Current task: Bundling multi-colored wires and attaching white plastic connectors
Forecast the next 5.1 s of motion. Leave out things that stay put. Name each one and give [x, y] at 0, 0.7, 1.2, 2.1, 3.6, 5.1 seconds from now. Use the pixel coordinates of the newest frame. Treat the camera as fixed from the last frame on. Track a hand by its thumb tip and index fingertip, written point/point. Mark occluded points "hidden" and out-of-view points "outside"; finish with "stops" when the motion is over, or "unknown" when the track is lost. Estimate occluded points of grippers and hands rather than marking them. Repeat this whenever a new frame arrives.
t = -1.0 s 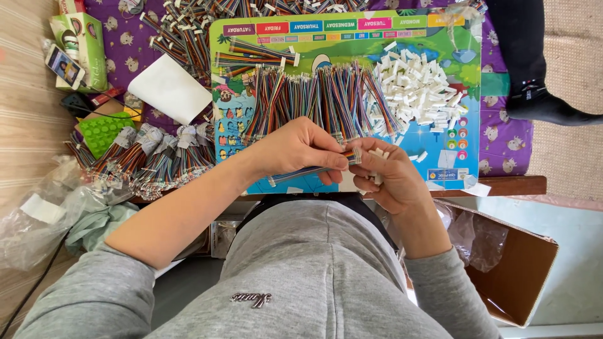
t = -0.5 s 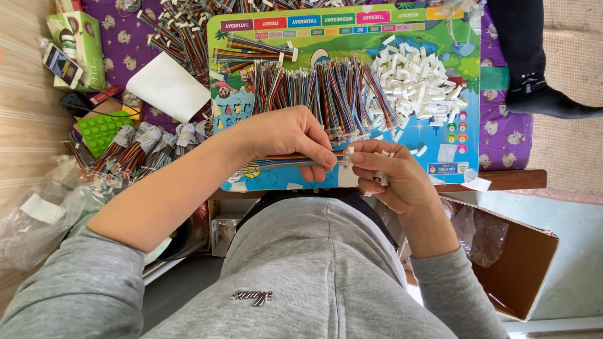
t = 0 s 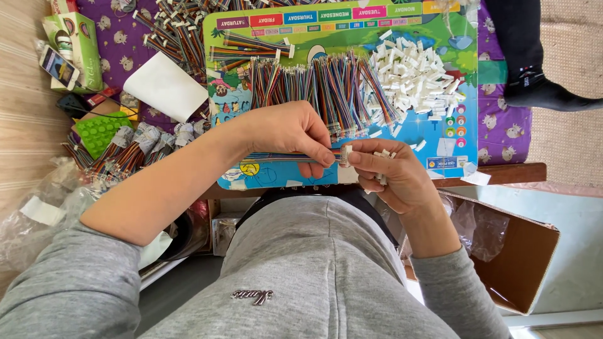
multi-colored wire bundle: [295, 157] [292, 159] [295, 153] [247, 49] stops
multi-colored wire bundle: [379, 92] [379, 92] [379, 92] [376, 91] [332, 116] [302, 151]
white plastic connector: [348, 155] [343, 157] [341, 143] [287, 45] stops
handful of white connectors: [383, 166] [377, 157] [373, 149] hidden [377, 157] [379, 148]
left hand: [332, 164]/[334, 162] [331, 162]/[334, 165] [333, 147]/[330, 164] [278, 39]/[281, 40] [345, 58]/[351, 69] [343, 131]/[345, 130]
right hand: [350, 160]/[348, 149] [341, 161]/[345, 155] [337, 146]/[342, 140] [392, 108]/[399, 112] [344, 160]/[341, 158] [381, 134]/[357, 117]

